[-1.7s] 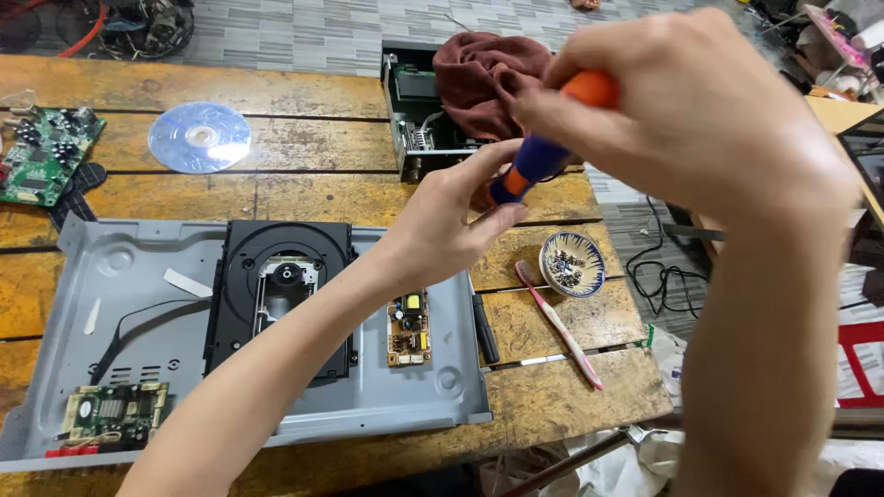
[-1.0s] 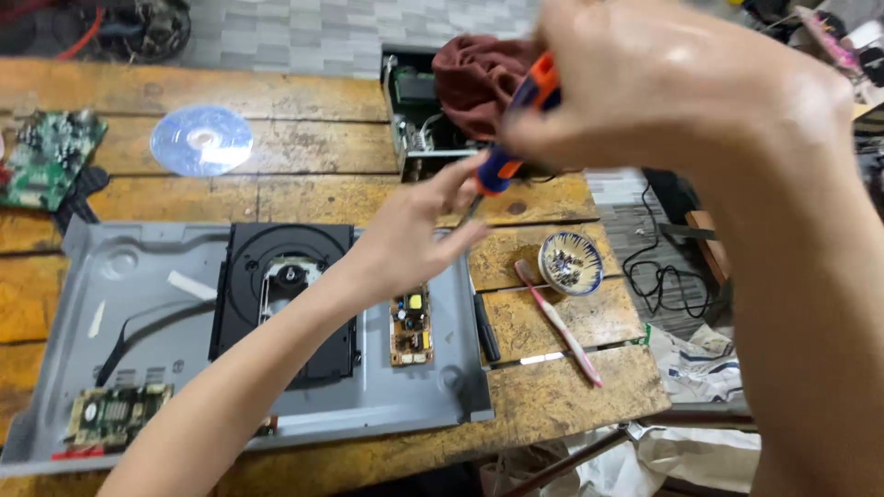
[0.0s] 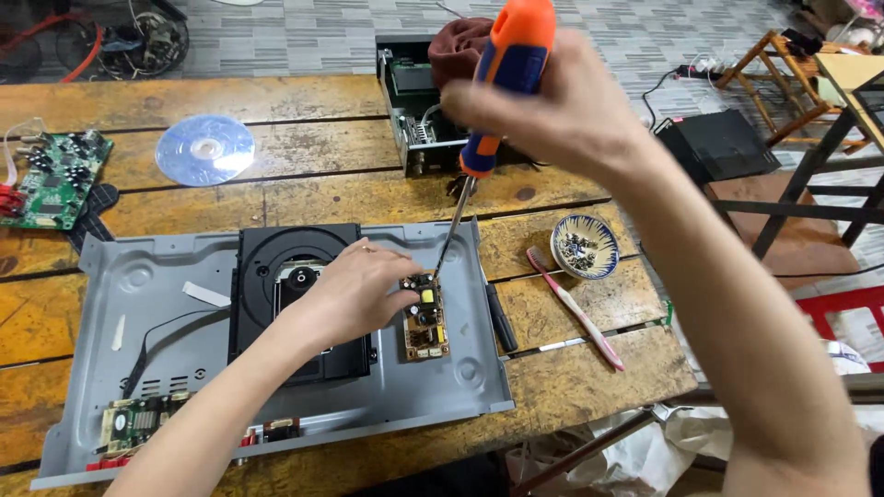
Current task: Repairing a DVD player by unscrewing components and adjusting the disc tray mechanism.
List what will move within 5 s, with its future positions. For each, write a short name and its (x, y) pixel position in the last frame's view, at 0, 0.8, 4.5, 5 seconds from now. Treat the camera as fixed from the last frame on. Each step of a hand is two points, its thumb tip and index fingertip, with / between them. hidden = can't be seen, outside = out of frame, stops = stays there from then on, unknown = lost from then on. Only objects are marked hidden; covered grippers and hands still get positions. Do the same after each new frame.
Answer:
long screwdriver with blue and orange handle: (478, 159) (570, 108) (852, 366) (774, 350)
left hand: (416, 301)/(424, 274) (424, 277)/(430, 242) (596, 222)/(593, 230) (488, 289)/(495, 283)
right hand: (448, 94)/(434, 50) (579, 16)/(589, 25) outside unknown

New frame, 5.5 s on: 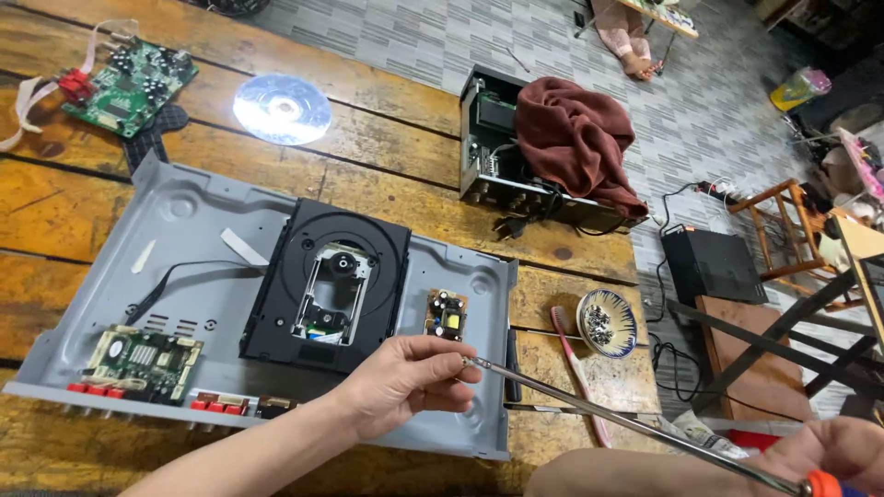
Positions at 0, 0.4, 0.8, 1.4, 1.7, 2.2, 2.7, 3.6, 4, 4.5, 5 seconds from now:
long screwdriver with blue and orange handle: (704, 453) (701, 455) (706, 459) (673, 448) (674, 439) (703, 330) (647, 280) (621, 270) (620, 262) (597, 239) (596, 234)
small silver screw: (468, 359) (458, 364) (457, 364) (464, 370) (461, 358) (488, 314) (480, 303) (479, 304) (491, 308) (504, 313) (492, 312)
left hand: (456, 360)/(471, 356) (446, 361)/(461, 354) (447, 363)/(459, 357) (456, 372)/(464, 363) (457, 370)/(469, 344) (428, 385)/(456, 341) (418, 399)/(451, 349) stops
right hand: (868, 473)/outside (873, 482)/outside (875, 492)/outside (840, 476)/outside (848, 484)/outside (762, 299)/(731, 321) (691, 240)/(657, 267) (659, 230)/(626, 252) (647, 218)/(686, 191) (647, 216)/(693, 135) (637, 182)/(692, 173)

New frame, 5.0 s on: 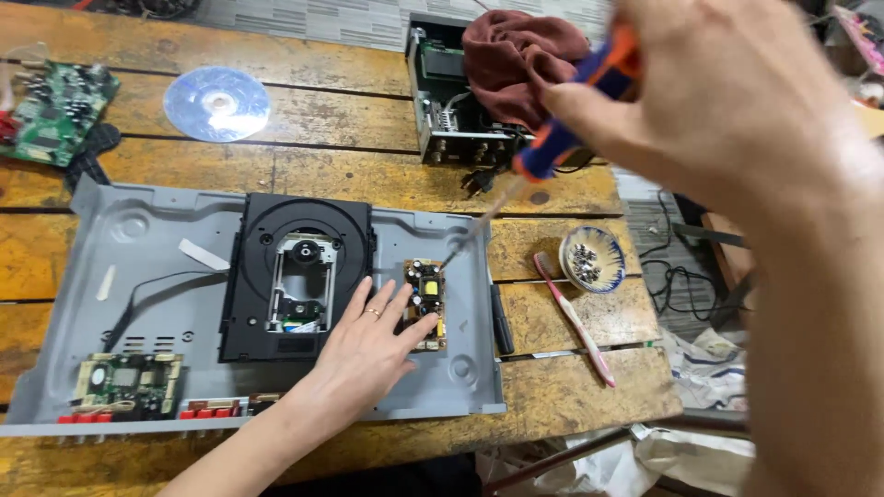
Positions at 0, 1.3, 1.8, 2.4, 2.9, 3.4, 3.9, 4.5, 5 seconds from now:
long screwdriver with blue and orange handle: (533, 163) (535, 166) (621, 178) (686, 188) (602, 336) (562, 335) stops
small black screwdriver: (500, 312) (500, 312) (500, 312) (500, 312) (500, 312) (500, 312) (514, 296) (491, 232) (472, 240)
left hand: (410, 364)/(433, 315) (431, 273)/(441, 267) (413, 249)/(441, 273) (408, 254)/(440, 267) (401, 305)/(415, 256) (414, 354)/(413, 283) (408, 357)/(408, 288) stops

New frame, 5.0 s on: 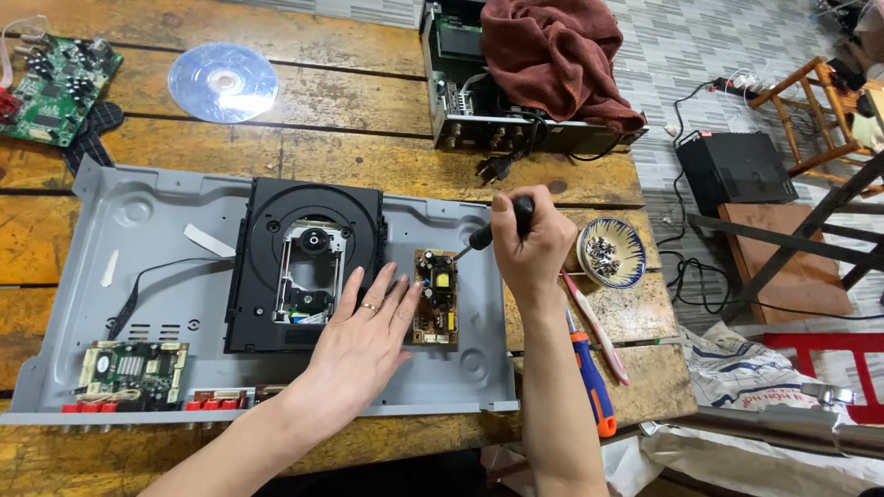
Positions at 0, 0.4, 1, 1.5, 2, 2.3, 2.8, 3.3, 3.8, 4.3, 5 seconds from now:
small black screwdriver: (485, 235) (480, 237) (472, 236) (485, 220) (480, 233) (479, 229) (493, 228) (487, 221) (492, 211) (494, 224) (484, 218)
right hand: (501, 198)/(507, 208) (492, 200)/(499, 209) (472, 222)/(483, 205) (464, 212)/(504, 177) (472, 227)/(485, 204) (468, 221)/(482, 205) (471, 220)/(497, 199) (469, 212)/(493, 193) (474, 191)/(511, 204) (474, 223)/(496, 204) (476, 225)/(489, 171)

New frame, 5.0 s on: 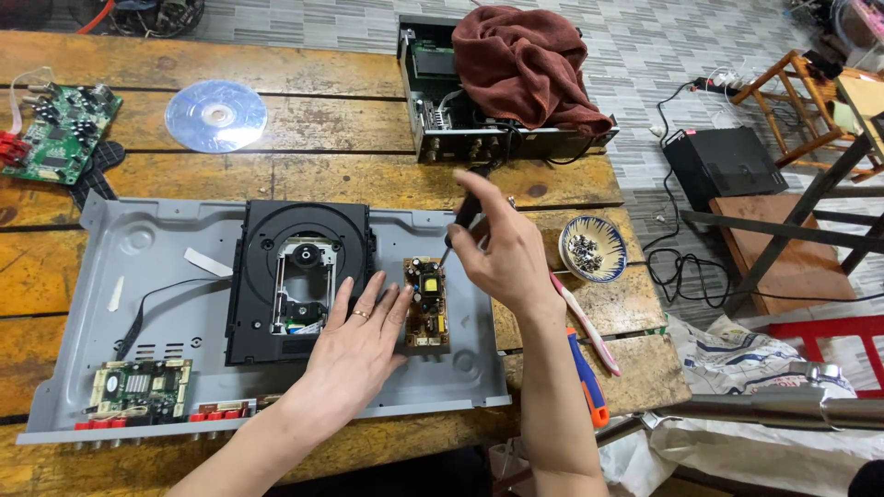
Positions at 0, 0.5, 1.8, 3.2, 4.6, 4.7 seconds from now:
left hand: (407, 359)/(407, 289) (407, 358)/(409, 289) (464, 225)/(461, 223) (462, 240)/(458, 228) (458, 246)/(460, 221) (458, 244)/(460, 220)
right hand: (454, 228)/(461, 178) (465, 215)/(470, 194) (449, 224)/(460, 192) (446, 234)/(456, 193) (441, 234)/(452, 201) (441, 239)/(445, 191)

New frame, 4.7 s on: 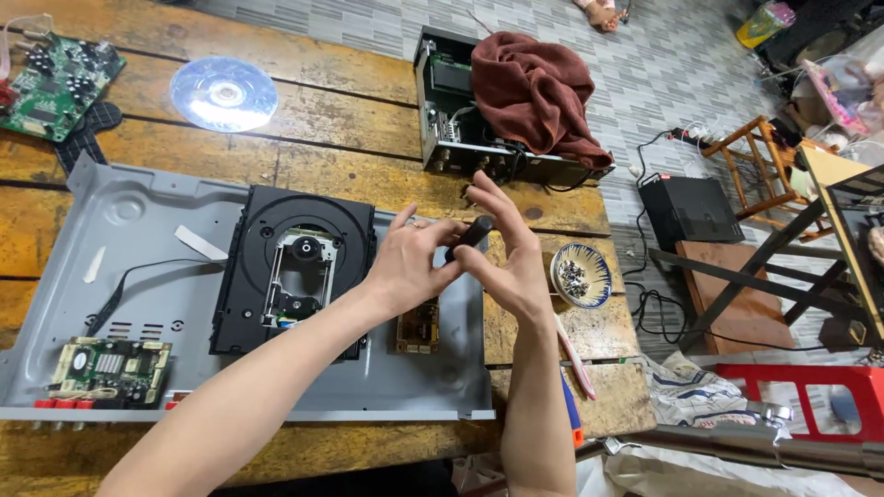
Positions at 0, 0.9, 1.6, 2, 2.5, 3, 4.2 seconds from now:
small black screwdriver: (467, 240) (475, 240) (470, 236) (465, 239) (485, 230) (562, 233) (491, 270)
left hand: (464, 255)/(468, 232) (464, 261)/(466, 233) (464, 262)/(465, 239) (465, 265)/(463, 241) (469, 258)/(467, 236) (458, 235)/(462, 222) outside
right hand: (453, 248)/(464, 202) (464, 243)/(462, 210) (459, 242)/(467, 208) (461, 243)/(468, 206) (493, 221)/(495, 207) (592, 209)/(568, 205) (488, 234)/(492, 217)

